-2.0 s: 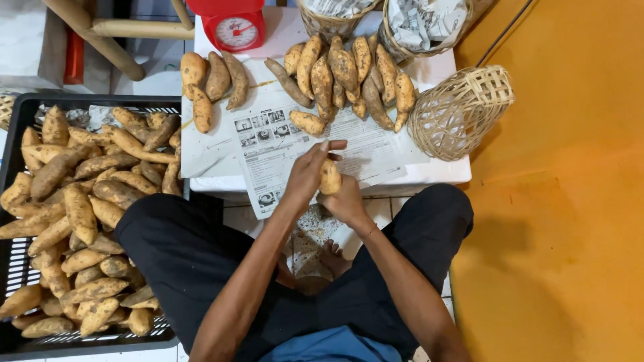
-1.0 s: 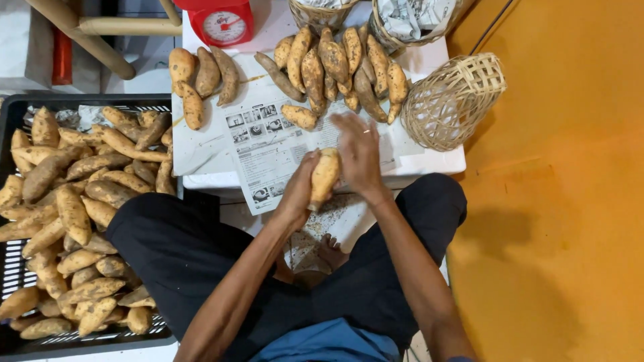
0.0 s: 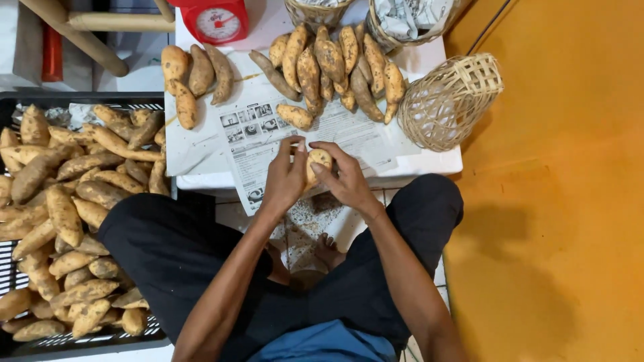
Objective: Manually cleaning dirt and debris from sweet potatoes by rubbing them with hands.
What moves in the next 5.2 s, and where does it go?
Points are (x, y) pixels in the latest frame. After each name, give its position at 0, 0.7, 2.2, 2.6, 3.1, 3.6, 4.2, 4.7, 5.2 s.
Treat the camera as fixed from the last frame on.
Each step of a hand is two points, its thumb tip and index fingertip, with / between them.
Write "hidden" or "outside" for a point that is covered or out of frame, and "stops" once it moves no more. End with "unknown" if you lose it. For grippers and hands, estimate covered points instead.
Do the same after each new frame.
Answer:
plump yellow sweet potato: (317, 167) (304, 168) (202, 142) stops
slender brown sweet potato: (364, 96) (364, 96) (364, 96) (364, 96) (361, 99) (292, 152) (320, 171) stops
left hand: (299, 144)/(305, 140) (288, 153)/(306, 159) (215, 151)/(188, 136) (212, 146)/(182, 127) (277, 165)/(281, 152) (303, 160)/(311, 160) (315, 196)/(313, 181) (305, 183)/(307, 175) (309, 171)/(321, 195)
right hand: (312, 165)/(309, 144) (311, 175)/(301, 159) (327, 163)/(323, 159) (334, 129)/(333, 120) (367, 121)/(372, 105) (313, 163)/(308, 160) (313, 157)/(321, 163) (326, 152)/(325, 172) (334, 151)/(315, 152)

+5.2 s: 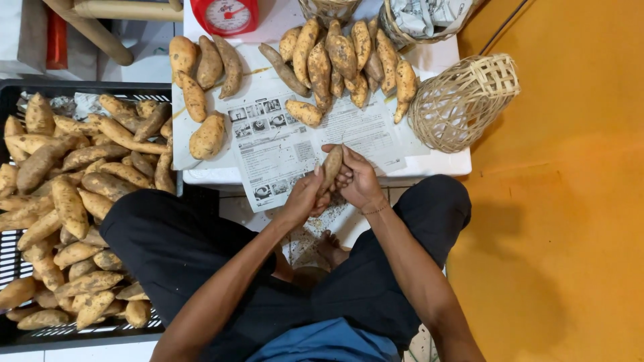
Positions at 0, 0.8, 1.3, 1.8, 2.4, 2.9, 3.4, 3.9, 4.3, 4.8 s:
left hand: (319, 166)/(330, 190) (326, 174)/(325, 180) (330, 184)/(316, 178) (324, 185)/(308, 165) (329, 181)/(329, 172) (333, 192)/(320, 176) (340, 191)/(323, 176) (321, 173)/(321, 172) (325, 179)/(315, 167) (327, 184)/(312, 169)
right hand: (345, 146)/(325, 147) (348, 138)/(334, 159) (326, 154)/(327, 147) (309, 165)/(324, 149) (332, 146)/(326, 147) (333, 146)/(329, 152) (349, 141)/(331, 158) (327, 149)/(324, 157) (307, 164)/(322, 150) (322, 146)/(329, 146)

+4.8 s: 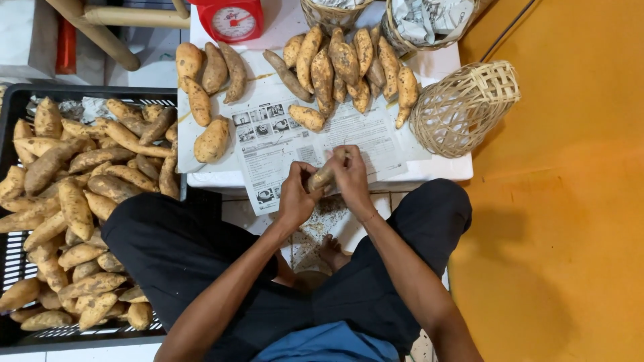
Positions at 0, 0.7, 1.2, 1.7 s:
left hand: (326, 188)/(313, 173) (319, 187)/(307, 170) (315, 169)/(327, 172) (310, 177)/(322, 189)
right hand: (322, 150)/(329, 151) (308, 165)/(327, 150) (317, 160)/(336, 148) (333, 153)/(321, 167)

